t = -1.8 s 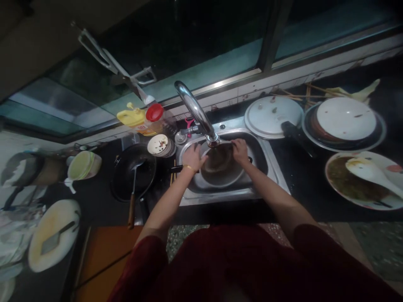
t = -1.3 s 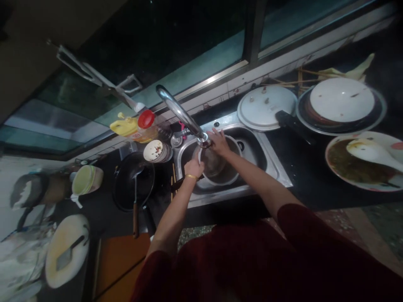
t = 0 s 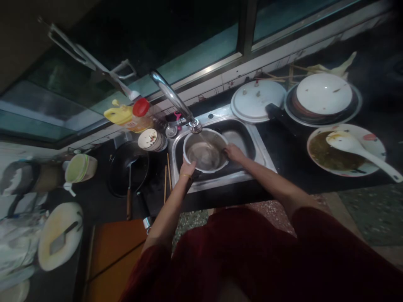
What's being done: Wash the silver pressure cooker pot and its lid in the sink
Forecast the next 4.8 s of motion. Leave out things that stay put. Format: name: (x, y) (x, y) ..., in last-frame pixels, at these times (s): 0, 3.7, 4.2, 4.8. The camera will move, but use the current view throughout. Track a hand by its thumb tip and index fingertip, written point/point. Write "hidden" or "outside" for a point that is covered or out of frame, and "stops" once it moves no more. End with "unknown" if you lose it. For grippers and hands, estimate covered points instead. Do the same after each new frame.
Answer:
silver pressure cooker pot: (205, 152) (85, 200) (88, 198) (88, 198)
steel wool scrubber: hidden (206, 167) (227, 141) (209, 157)
left hand: (194, 160)/(187, 155) (55, 199)/(52, 193) (229, 140)/(227, 139) (213, 155)/(210, 156)
right hand: (224, 150)/(222, 150) (204, 160)/(206, 160) (236, 136)/(235, 135) (284, 122)/(287, 113)

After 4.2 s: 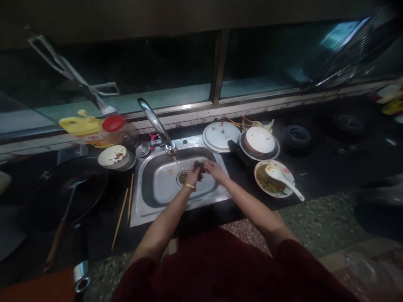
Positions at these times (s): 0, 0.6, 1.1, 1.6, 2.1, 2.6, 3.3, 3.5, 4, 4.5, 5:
pressure cooker lid with black handle: (222, 136) (222, 136) (222, 138) (196, 164) (188, 175) (185, 176) stops
steel wool scrubber: (199, 166) (180, 180) (172, 186) (173, 168) (150, 147) (128, 149) (86, 153) (87, 143) (92, 129) (90, 129) (81, 133)
left hand: (200, 166)/(198, 164) (185, 179)/(182, 180) (176, 185)/(174, 185) (172, 172)/(171, 166) (152, 150)/(148, 146) unknown
right hand: (206, 163)/(206, 162) (241, 156)/(242, 150) (228, 163)/(233, 161) (212, 194)/(213, 188) (198, 196)/(204, 192) (193, 190)/(196, 184) (103, 141)/(100, 138) (92, 122)/(89, 119) (86, 122)/(89, 117) (92, 122)/(86, 120) (87, 123)/(82, 117)

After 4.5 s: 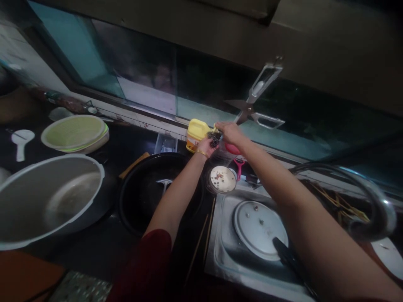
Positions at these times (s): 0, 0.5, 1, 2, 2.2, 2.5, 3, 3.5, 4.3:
steel wool scrubber: (214, 138) (211, 139) (267, 223) (268, 232) (271, 221) (270, 221) (279, 226) (276, 222) (275, 217)
left hand: (214, 138)/(214, 132) (210, 140)/(211, 133) (268, 228)/(270, 220) (270, 230)/(266, 223) (268, 230)/(265, 223) (266, 229)/(264, 222) (279, 227)/(276, 223) (277, 224)/(275, 222) (278, 222)/(276, 221)
right hand: (222, 133)/(214, 127) (220, 133)/(215, 124) (305, 261)/(300, 250) (292, 264)/(290, 246) stops

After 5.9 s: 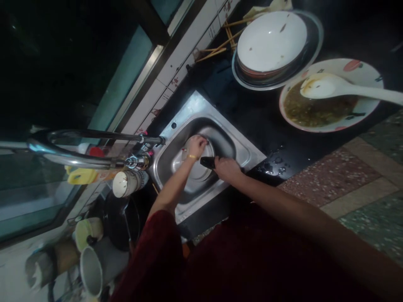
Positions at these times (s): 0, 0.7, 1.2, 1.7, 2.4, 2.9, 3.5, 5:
steel wool scrubber: (206, 141) (201, 139) (211, 149) (196, 160) (191, 161) (189, 164) (186, 165) (188, 158)
left hand: (208, 145)/(209, 146) (203, 144)/(207, 143) (209, 153)/(213, 148) (201, 168)/(199, 159) (201, 167)/(197, 161) (198, 164)/(192, 162) (200, 167)/(194, 166) (194, 158)/(189, 154)

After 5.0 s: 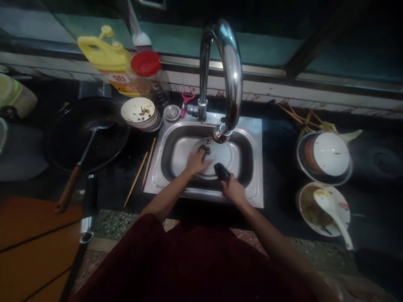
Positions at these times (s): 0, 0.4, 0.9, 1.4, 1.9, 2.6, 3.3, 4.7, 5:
pressure cooker lid with black handle: (212, 158) (209, 159) (212, 162) (207, 162) (197, 158) stops
steel wool scrubber: (205, 150) (218, 154) (215, 160) (215, 150) (211, 146) (194, 155) (194, 155) (199, 158) (199, 159)
left hand: (211, 156)/(206, 148) (218, 163)/(219, 153) (211, 183)/(210, 163) (187, 163)/(191, 165) (194, 159)/(178, 151) (180, 179)/(180, 157) stops
right hand: (222, 182)/(229, 177) (220, 159)/(217, 155) (216, 166)/(214, 158) (215, 156)/(214, 150) (212, 148)/(213, 143) (192, 164)/(192, 154) (189, 160)/(190, 151) (203, 161)/(197, 152) (202, 163)/(196, 155)

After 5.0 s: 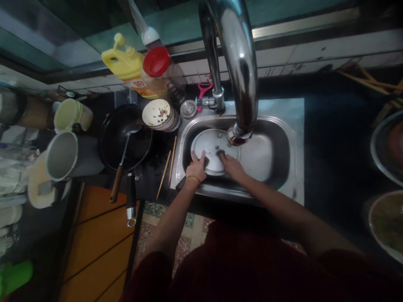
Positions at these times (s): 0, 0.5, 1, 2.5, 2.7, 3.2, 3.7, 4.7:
steel wool scrubber: (220, 154) (212, 141) (218, 155) (215, 163) (205, 143) (214, 164) (208, 162) (234, 148)
left hand: (201, 174)/(203, 151) (201, 174)/(202, 151) (203, 173)/(202, 151) (203, 173)/(202, 151) (203, 173)/(202, 151) (204, 173)/(202, 150) (202, 172)/(194, 153) (202, 171)/(194, 152)
right hand: (224, 158)/(218, 150) (207, 150)/(208, 148) (221, 164)/(217, 153) (217, 168)/(210, 158) (210, 157)/(207, 148) (214, 169)/(210, 162) (209, 165)/(211, 163) (232, 155)/(231, 155)

